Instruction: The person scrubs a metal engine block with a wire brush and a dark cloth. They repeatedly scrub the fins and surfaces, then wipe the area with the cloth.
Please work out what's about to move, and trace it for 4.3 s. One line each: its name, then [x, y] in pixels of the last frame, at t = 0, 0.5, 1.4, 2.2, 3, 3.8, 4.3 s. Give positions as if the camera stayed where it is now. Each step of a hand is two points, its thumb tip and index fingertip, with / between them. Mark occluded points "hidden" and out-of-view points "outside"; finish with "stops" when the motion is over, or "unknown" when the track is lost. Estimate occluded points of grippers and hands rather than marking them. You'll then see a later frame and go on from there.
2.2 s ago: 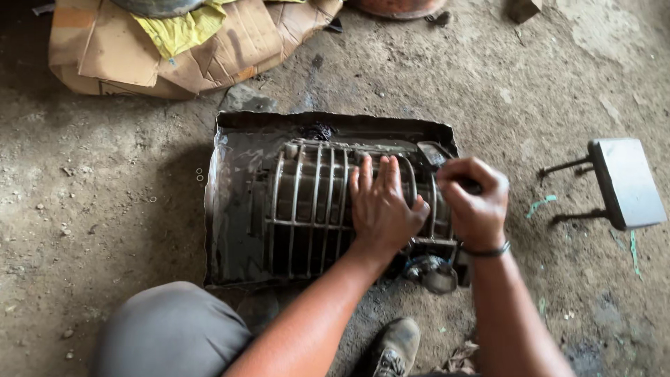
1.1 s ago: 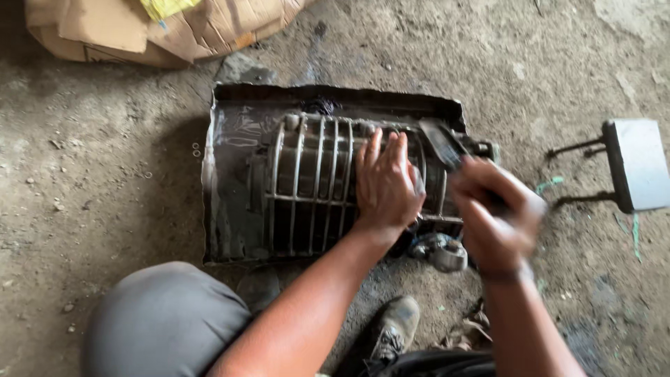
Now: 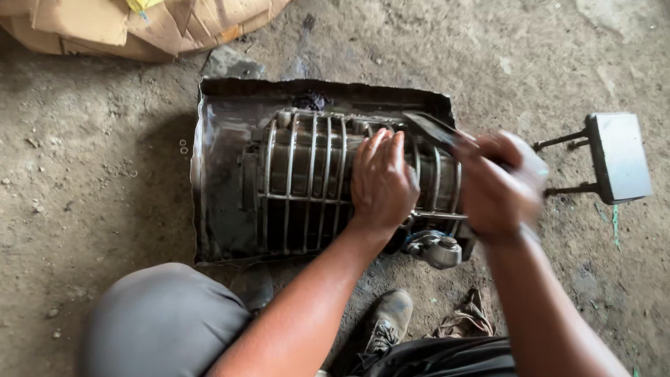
black wire brush: [448, 138] [453, 167] [455, 184] [430, 144] [443, 144] [488, 157] [446, 140]
left hand: [399, 155]/[395, 131] [397, 154]/[392, 127] [401, 152]/[397, 124] [389, 149]/[388, 121] [384, 159]/[386, 135] [386, 158]/[387, 132] [388, 153]/[388, 131]
right hand: [467, 155]/[470, 160] [465, 204]/[467, 214] [465, 239]/[472, 253] [426, 202]/[423, 201] [433, 190]/[441, 194] [526, 166]/[514, 202] [492, 142]/[478, 164]

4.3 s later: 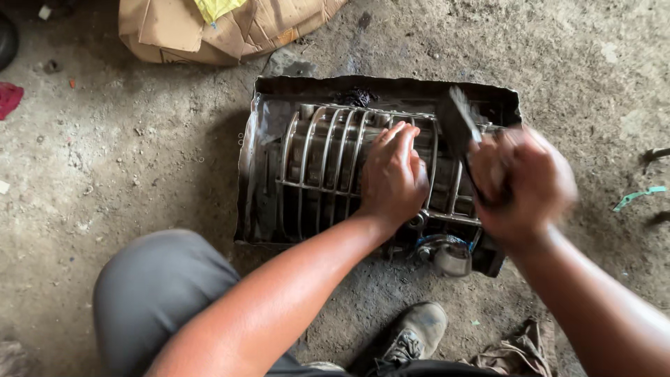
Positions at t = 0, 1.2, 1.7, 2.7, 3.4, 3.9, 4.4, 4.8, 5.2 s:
black wire brush: [467, 138] [476, 136] [459, 179] [454, 120] [457, 151] [461, 130] [481, 134] [479, 151] [465, 126]
left hand: [410, 152]/[413, 130] [432, 163]/[417, 126] [427, 169]/[455, 125] [440, 154]/[429, 129] [430, 151]/[426, 127] [432, 162]/[429, 126] [432, 157]/[428, 124] [435, 155]/[431, 124] [438, 153]/[434, 124]
right hand: [521, 141]/[505, 165] [487, 167]/[503, 147] [456, 231]/[480, 199] [457, 147]/[464, 141] [456, 201]/[470, 172] [463, 178]/[473, 137] [473, 169]/[491, 128] [473, 193]/[493, 153] [463, 153]/[479, 144]

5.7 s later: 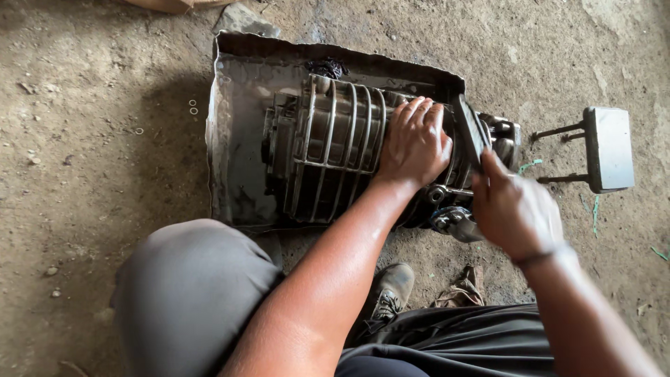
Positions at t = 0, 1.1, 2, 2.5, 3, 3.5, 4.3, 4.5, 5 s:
black wire brush: [472, 140] [457, 136] [452, 114] [396, 152] [392, 184] [394, 194] [394, 117] [393, 112] [386, 105]
left hand: [439, 129]/[434, 105] [368, 89]/[351, 92] [340, 96]/[337, 74] [335, 92]/[326, 74] [331, 90]/[320, 73] [331, 89]/[320, 71] stops
right hand: [477, 173]/[484, 160] [455, 176]/[467, 145] [441, 158]/[455, 119] [381, 217]/[412, 154] [376, 252]/[406, 183] [378, 259]/[407, 184] [381, 173]/[406, 111] [382, 165]/[406, 96] [374, 149]/[395, 97]

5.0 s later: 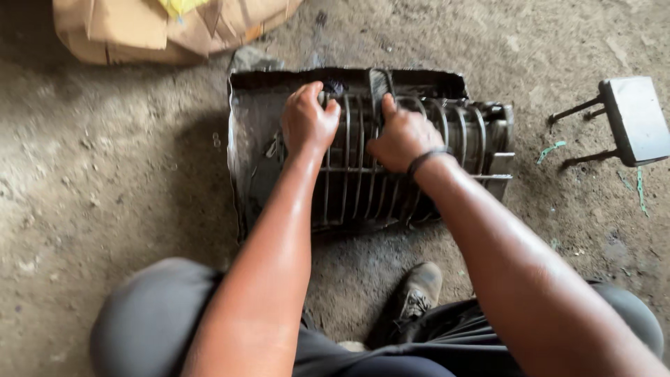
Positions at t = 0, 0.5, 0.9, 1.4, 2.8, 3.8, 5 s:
black wire brush: [381, 101] [387, 106] [382, 111] [379, 111] [393, 151] [381, 132] [370, 181]
left hand: [332, 97]/[319, 79] [391, 168]/[401, 92] [397, 132]/[394, 115] [378, 136]/[387, 106] [399, 152]/[399, 151] [385, 133]/[389, 133] [373, 189]/[379, 187]
right hand: [376, 143]/[390, 92] [393, 131]/[381, 110] [438, 90]/[445, 79] [426, 112]/[440, 118] [419, 115]/[432, 121] [421, 113]/[434, 118] [413, 109]/[428, 118]

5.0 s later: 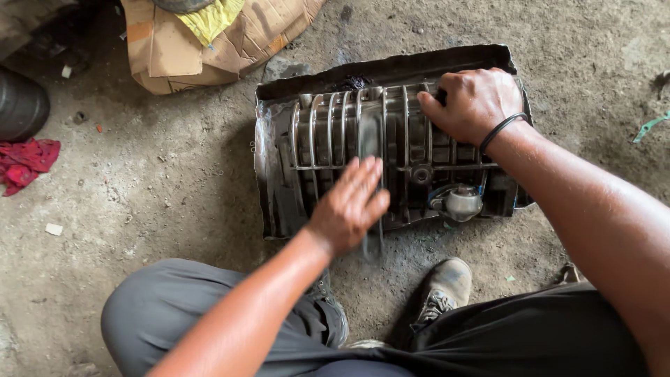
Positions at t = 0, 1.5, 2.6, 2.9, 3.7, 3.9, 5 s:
black wire brush: [371, 183] [348, 131] [367, 105] [372, 93] [364, 139] [376, 101] [383, 133]
left hand: [374, 192]/[382, 188] [357, 131]/[354, 115] [379, 98]/[365, 77] [384, 87]/[370, 73] [372, 131]/[370, 103] [381, 103]/[375, 82] [399, 134]/[393, 102]
right hand: [417, 96]/[449, 99] [422, 95]/[455, 98] [430, 102]/[460, 104] [431, 101]/[460, 105] [426, 104]/[453, 104] [422, 102]/[451, 105] [439, 100]/[453, 112]

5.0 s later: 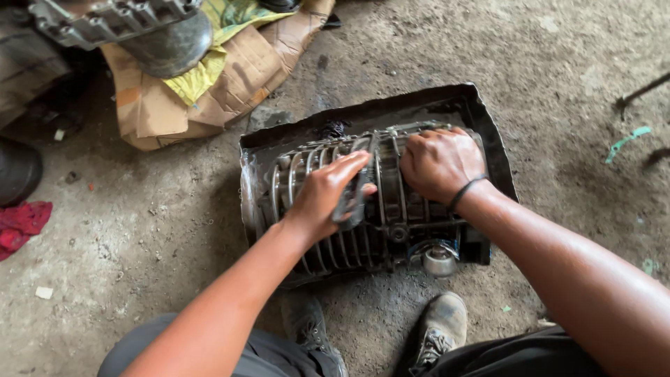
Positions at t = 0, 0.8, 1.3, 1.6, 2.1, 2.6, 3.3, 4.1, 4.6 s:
black wire brush: [357, 183] [374, 144] [373, 146] [364, 167] [373, 172] [375, 176] [378, 152] [369, 130] [397, 137]
left hand: [373, 185]/[365, 155] [396, 144]/[387, 122] [394, 148]/[388, 128] [384, 166]/[372, 138] [385, 171]/[371, 145] [386, 178]/[378, 151] [392, 157]/[381, 132] [389, 139]/[383, 119] [387, 130]/[395, 125]
right hand: [408, 151]/[422, 161] [413, 151]/[424, 154] [415, 156]/[427, 160] [414, 153]/[425, 157] [419, 155]/[429, 157] [425, 151]/[435, 156] [426, 155]/[432, 156] [425, 149]/[431, 152] [415, 149]/[422, 137]

